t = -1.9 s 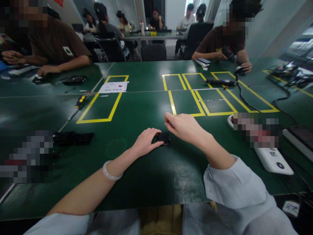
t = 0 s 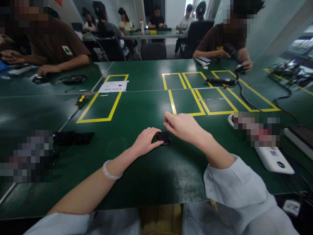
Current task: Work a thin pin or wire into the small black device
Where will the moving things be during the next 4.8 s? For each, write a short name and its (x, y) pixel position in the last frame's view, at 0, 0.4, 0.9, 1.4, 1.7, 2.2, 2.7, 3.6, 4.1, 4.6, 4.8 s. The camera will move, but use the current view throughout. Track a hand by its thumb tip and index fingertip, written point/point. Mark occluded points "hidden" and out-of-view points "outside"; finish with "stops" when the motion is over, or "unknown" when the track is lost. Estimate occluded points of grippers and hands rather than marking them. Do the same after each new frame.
right hand: (166, 123)/(167, 121) (169, 121)/(168, 120) (167, 122)/(168, 120) (167, 122)/(169, 121) (169, 122)/(168, 121) (168, 122)/(169, 120) (171, 119)/(170, 118) (168, 121)/(169, 122) stops

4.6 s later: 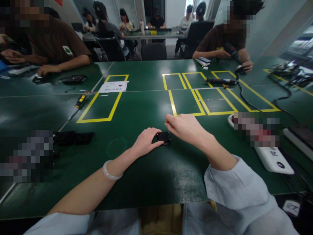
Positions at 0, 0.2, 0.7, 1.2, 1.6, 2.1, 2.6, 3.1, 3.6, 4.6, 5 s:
right hand: (167, 123)/(170, 124) (167, 123)/(170, 125) (168, 127)/(169, 128) (169, 130)/(167, 126) (168, 130)/(169, 128) (169, 131)/(168, 129) (170, 131)/(170, 129) (169, 130)/(171, 129) stops

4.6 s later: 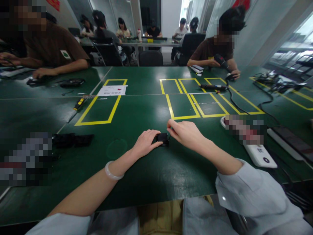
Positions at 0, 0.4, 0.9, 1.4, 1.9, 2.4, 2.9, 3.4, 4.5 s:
thin metal pin tool with orange-tipped handle: (170, 131) (171, 130) (171, 129) (172, 129) (172, 129) (177, 129) (181, 130) (182, 132) (183, 132)
right hand: (169, 129)/(170, 128) (170, 128)/(169, 127) (172, 128)/(169, 126) (172, 127)/(171, 126) (172, 128)/(170, 127) (176, 128)/(176, 128) (182, 126)/(182, 127) (183, 126)/(184, 128) (184, 126)/(185, 128)

